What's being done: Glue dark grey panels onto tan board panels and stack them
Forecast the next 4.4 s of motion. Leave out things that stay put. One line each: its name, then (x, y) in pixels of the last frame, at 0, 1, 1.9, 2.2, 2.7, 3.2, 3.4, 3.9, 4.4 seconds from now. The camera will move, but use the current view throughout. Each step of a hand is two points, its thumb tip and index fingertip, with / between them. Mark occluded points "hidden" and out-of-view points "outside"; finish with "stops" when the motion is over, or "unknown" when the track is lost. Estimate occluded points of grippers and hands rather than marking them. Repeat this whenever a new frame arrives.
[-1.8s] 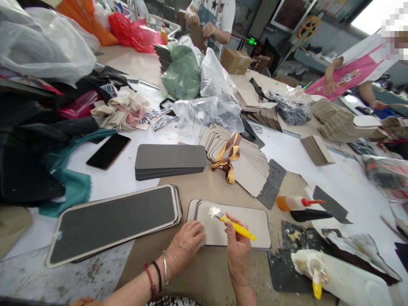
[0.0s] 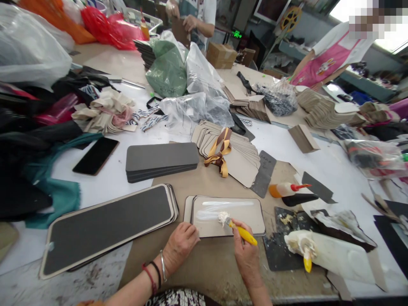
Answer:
yellow-handled glue brush: (240, 230) (267, 217) (227, 248) (272, 245) (216, 233) (231, 216) (270, 221) (261, 250) (218, 248)
right hand: (232, 229)/(230, 222) (261, 217)/(257, 209) (227, 248)/(223, 237) (268, 245)/(264, 236) (218, 234)/(214, 224) (231, 216)/(227, 208) (265, 220)/(262, 214) (258, 248)/(255, 238) (215, 247)/(212, 234)

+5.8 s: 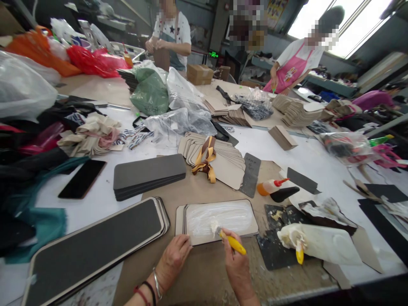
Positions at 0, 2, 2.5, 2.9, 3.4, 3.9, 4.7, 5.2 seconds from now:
yellow-handled glue brush: (230, 241) hidden (249, 214) (260, 229) (273, 247) (267, 232) (243, 282) outside
dark grey panel: (150, 171) (153, 166) (199, 217) (229, 289) (224, 254) (220, 243) (202, 288) outside
dark grey panel: hidden hidden (199, 218) (227, 285) (220, 254) (217, 244) (202, 286) (189, 273)
left hand: (189, 245)/(193, 243) (152, 174)/(154, 171) (184, 228)/(195, 220) (190, 295)/(191, 262) (192, 243)/(192, 245) (191, 234)/(190, 234) (171, 274)/(171, 279) outside

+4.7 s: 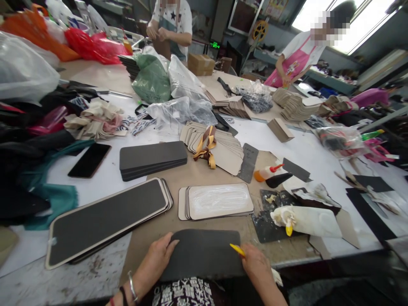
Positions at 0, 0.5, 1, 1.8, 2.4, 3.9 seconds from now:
yellow-handled glue brush: (239, 251) outside (260, 204) (250, 195) (251, 195) (255, 202)
dark grey panel: (203, 252) (195, 276) (222, 207) (221, 201) stops
dark grey panel: (203, 254) (191, 243) stops
left hand: (177, 240)/(176, 245) (164, 270)/(168, 260) (198, 203)/(190, 210) (198, 197)/(192, 204) (196, 199)/(192, 204) (195, 195)/(189, 201)
right hand: (246, 253)/(240, 255) (241, 282)/(228, 265) (254, 202)/(254, 206) (248, 195)/(250, 200) (246, 196)/(250, 200) (252, 201)/(250, 206)

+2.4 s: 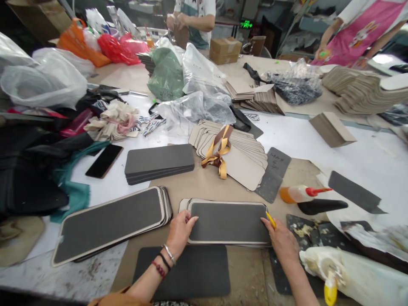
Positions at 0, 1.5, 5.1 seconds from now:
yellow-handled glue brush: (271, 220) (276, 232) hidden
tan board panel: (229, 223) (228, 224) (49, 257)
dark grey panel: (229, 222) (227, 223) (96, 240)
left hand: (196, 217)/(189, 223) (193, 214)/(188, 217) (54, 263)/(58, 267)
right hand: (264, 221)/(269, 226) (270, 230)/(268, 235) unknown

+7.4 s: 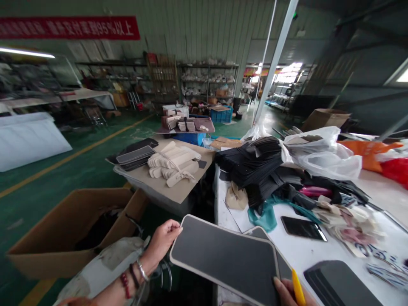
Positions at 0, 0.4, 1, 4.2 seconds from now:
yellow-handled glue brush: hidden (228, 246) (197, 182) hidden
tan board panel: (226, 259) (181, 237) (173, 186) (217, 194)
dark grey panel: (226, 259) (181, 237) (173, 186) (217, 194)
stack of glued grey-on-tan panels: (271, 248) (271, 248) hidden (297, 276)
left hand: (183, 229)/(180, 232) (153, 220)/(150, 224) (155, 192)/(154, 197) (266, 222)/(270, 244)

